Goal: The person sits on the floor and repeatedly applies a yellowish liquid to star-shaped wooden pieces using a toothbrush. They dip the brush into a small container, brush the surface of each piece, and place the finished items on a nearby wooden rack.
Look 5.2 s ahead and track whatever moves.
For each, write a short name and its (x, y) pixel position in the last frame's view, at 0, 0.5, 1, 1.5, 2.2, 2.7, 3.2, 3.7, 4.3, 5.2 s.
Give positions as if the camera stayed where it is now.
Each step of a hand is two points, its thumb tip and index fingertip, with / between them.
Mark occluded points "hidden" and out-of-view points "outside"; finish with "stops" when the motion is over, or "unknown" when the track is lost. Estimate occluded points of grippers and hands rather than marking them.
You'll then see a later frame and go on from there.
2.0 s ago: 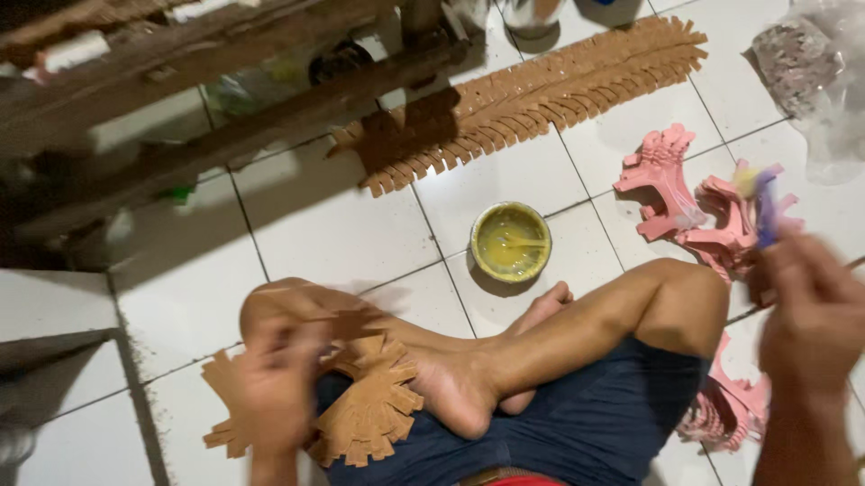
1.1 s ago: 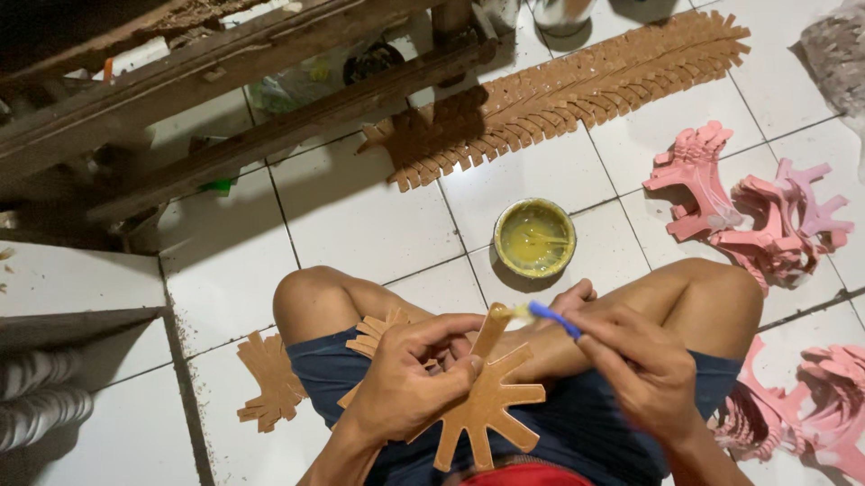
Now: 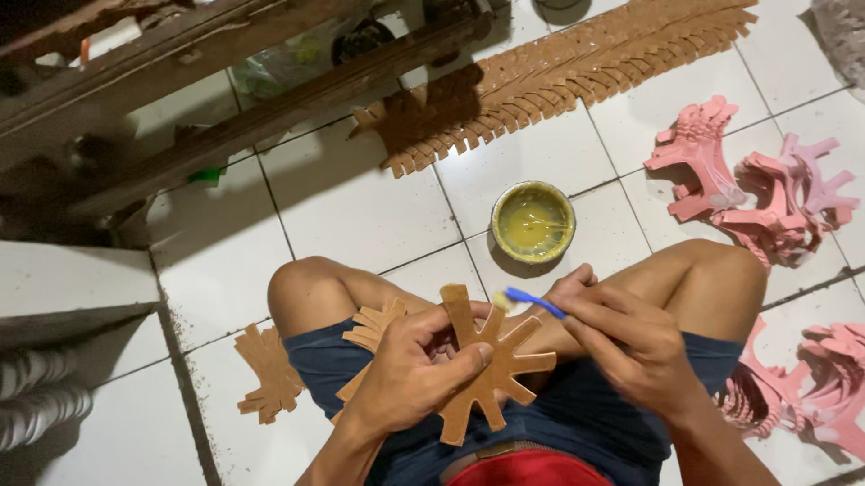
blue toothbrush: (546, 305) (615, 283) (552, 313) (615, 272) (543, 304) (559, 289) (539, 294) (567, 234) (577, 282) (598, 238)
tan star-shaped cutout: (488, 363) (465, 348) (480, 358) (461, 343) (456, 337) (457, 338) (460, 335) (431, 320) (443, 306) (434, 301)
left hand: (483, 350)/(491, 317) (479, 339)/(486, 315) (482, 352)/(492, 321) (475, 341)/(483, 310) (474, 330)/(493, 299) (474, 336)/(491, 305) (473, 328)/(494, 298) (457, 323)/(458, 311) (465, 308)/(464, 274) (449, 305)/(435, 267)
right hand: (577, 322)/(567, 297) (639, 299)/(635, 281) (587, 319)/(573, 289) (634, 291)/(621, 268) (567, 322)/(557, 300) (582, 318)/(572, 295) (572, 310)/(563, 290) (582, 256)/(580, 240) (597, 302)/(591, 279) (609, 265)/(606, 238)

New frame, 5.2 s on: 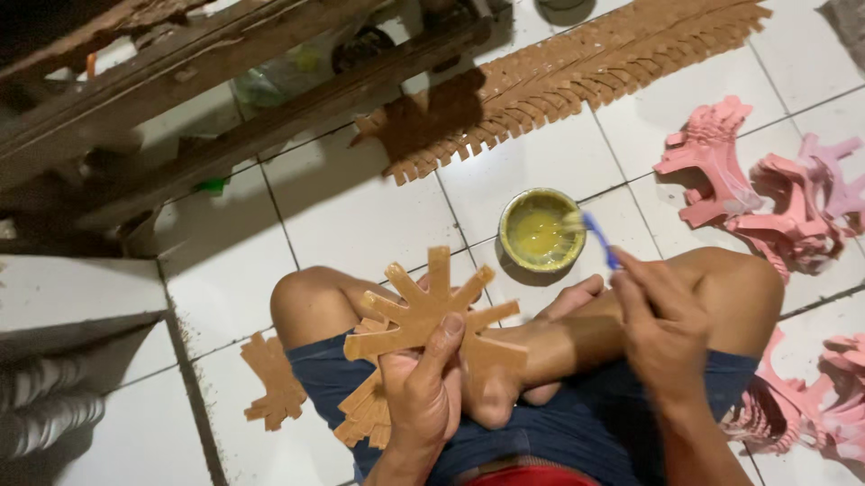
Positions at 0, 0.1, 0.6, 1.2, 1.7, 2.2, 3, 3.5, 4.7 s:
blue toothbrush: (605, 248) (610, 271) (569, 314) (575, 285) (566, 301) (558, 296) (689, 279) (560, 280) (557, 276)
tan star-shaped cutout: (435, 316) (431, 312) (444, 308) (460, 301) (423, 291) (428, 290) (419, 292) (426, 297) (424, 286)
left hand: (450, 320)/(436, 280) (450, 317)/(432, 277) (465, 312)/(466, 291) (487, 320)/(482, 298) (455, 301)/(463, 284) (459, 299)/(480, 292) (446, 300)/(446, 277) (454, 312)/(454, 290) (466, 297)/(467, 275)
right hand: (617, 277)/(614, 248) (621, 298)/(615, 273) (584, 327)/(582, 305) (576, 316)/(568, 293) (588, 324)/(581, 298) (580, 320)/(573, 296) (688, 292)/(675, 286) (579, 304)/(574, 276) (576, 302)/(568, 274)

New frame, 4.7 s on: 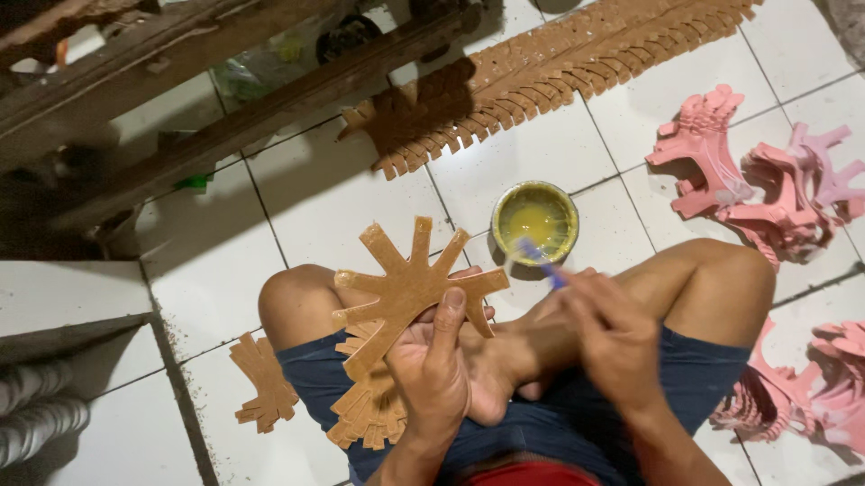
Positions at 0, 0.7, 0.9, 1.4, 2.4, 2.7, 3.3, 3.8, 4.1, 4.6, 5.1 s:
blue toothbrush: (550, 271) (626, 232) (618, 235) (602, 245) (586, 245) (612, 208) (578, 181) (511, 230) (593, 228) (619, 260) (550, 288)
tan star-shaped cutout: (414, 286) (337, 197) (351, 175) (370, 151) (371, 152) (370, 137) stops
tan star-shaped cutout: hidden hidden hidden hidden hidden hidden hidden (393, 355) (396, 360) (480, 331) (474, 357)
left hand: (458, 295)/(459, 273) (346, 207)/(348, 208) (349, 185)/(357, 190) (359, 171)/(368, 172) (360, 182)/(360, 182) (292, 229)/(288, 218) (310, 358)/(298, 341) (411, 384)/(381, 350) (393, 378)/(369, 348) (471, 322)/(472, 319) (467, 334)/(476, 293)
right hand: (570, 297)/(561, 269) (630, 253)/(630, 240) (625, 254)/(625, 241) (609, 263)/(607, 248) (595, 262)/(596, 246) (603, 224)/(597, 221) (566, 196)/(559, 197) (526, 237)/(523, 229) (617, 249)/(610, 235) (639, 280)/(637, 254) (565, 301)/(552, 271)

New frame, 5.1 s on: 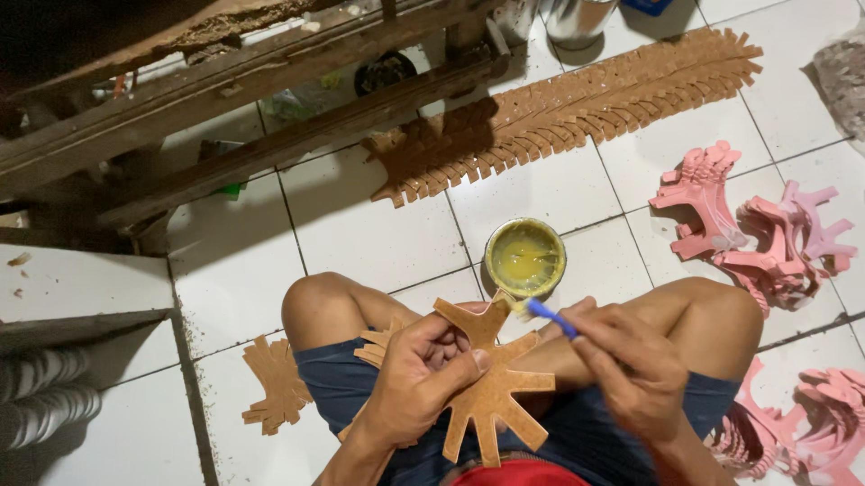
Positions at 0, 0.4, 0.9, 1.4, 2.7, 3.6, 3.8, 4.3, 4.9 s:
blue toothbrush: (560, 320) (555, 280) (567, 315) (596, 269) (594, 309) (562, 303) (637, 269) (557, 308) (556, 301)
tan star-shaped cutout: (487, 379) (491, 380) (483, 349) (473, 347) (460, 330) (460, 328) (443, 317) (449, 310) (452, 310)
left hand: (482, 357)/(492, 320) (487, 362)/(496, 323) (484, 342)/(500, 312) (474, 341)/(490, 314) (490, 332)/(474, 302) (489, 325)/(469, 296) (471, 316)/(453, 276) (476, 298)/(448, 268) (475, 297)/(447, 265)
right hand: (573, 333)/(563, 305) (580, 306)/(572, 276) (585, 333)/(578, 305) (618, 294)/(610, 269) (619, 335)/(610, 310) (592, 329)/(585, 303) (638, 298)/(633, 274) (575, 329)/(572, 303) (578, 324)/(574, 298)

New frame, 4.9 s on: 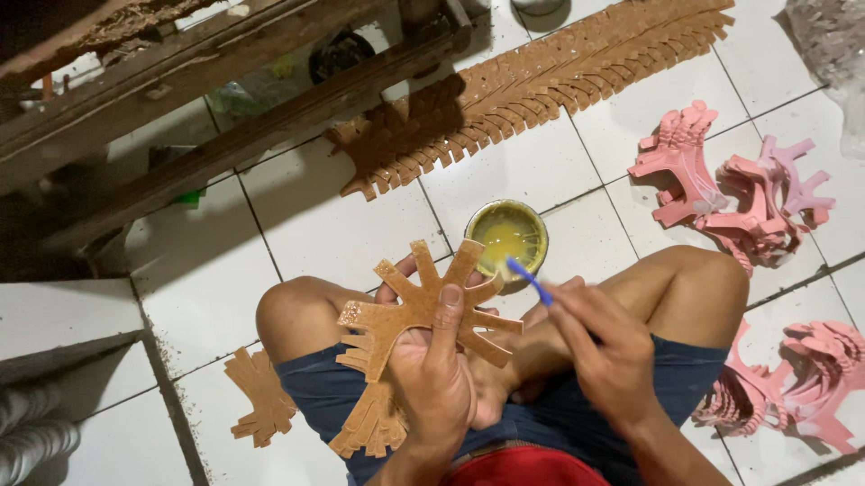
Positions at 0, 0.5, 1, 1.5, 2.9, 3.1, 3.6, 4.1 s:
blue toothbrush: (537, 286) (558, 283) (538, 244) (579, 271) (611, 235) (600, 268) (546, 289) (549, 262)
tan star-shaped cutout: (427, 308) (433, 300) (400, 298) (433, 291) (406, 272) (412, 268) stops
left hand: (449, 293)/(419, 261) (468, 300)/(474, 278) (428, 309)/(428, 280) (460, 304)/(464, 291) (433, 293)/(437, 273) (451, 282)/(454, 266) (455, 273)/(454, 249) (455, 270)/(456, 248)
right hand: (561, 308)/(554, 281) (537, 305)/(536, 294) (556, 261)/(550, 250) (597, 302)/(595, 271) (624, 262)/(624, 236) (619, 291)/(611, 272) (555, 307)/(550, 279) (565, 288)/(561, 264)

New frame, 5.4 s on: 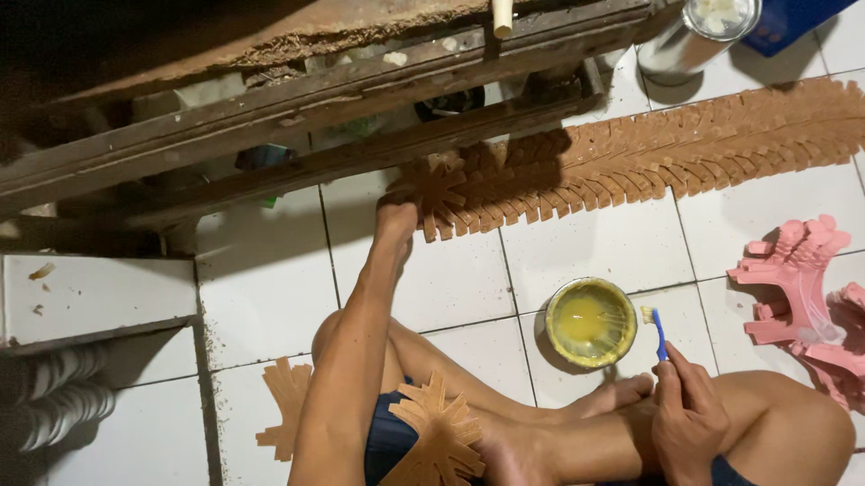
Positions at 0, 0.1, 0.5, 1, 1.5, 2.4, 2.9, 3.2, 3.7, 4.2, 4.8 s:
blue toothbrush: (661, 342) (657, 344) (652, 345) (688, 312) (653, 283) (568, 310) (568, 294) (610, 304) outside (563, 334) (588, 358)
tan star-shaped cutout: hidden hidden hidden hidden hidden (283, 414) (300, 379) (268, 386) (519, 400) (484, 407) (554, 432)
left hand: (415, 205)/(417, 193) (415, 203)/(419, 192) (415, 208)/(414, 202) (363, 257)/(362, 250) (463, 388)/(458, 332) (476, 403)/(469, 392) (314, 386)/(289, 388) (251, 392)/(243, 385) (492, 351)/(493, 345) (472, 369)/(474, 367) (555, 402)/(556, 393)
right hand: (664, 366)/(668, 343) (661, 367)/(666, 345) (658, 367)/(663, 344) (663, 323)/(662, 309) (632, 293)/(625, 275) (555, 335)/(540, 319) (583, 311)/(575, 296) (637, 324)/(631, 312) (855, 384)/(861, 361) (573, 361)/(564, 341) (559, 384)/(563, 381)

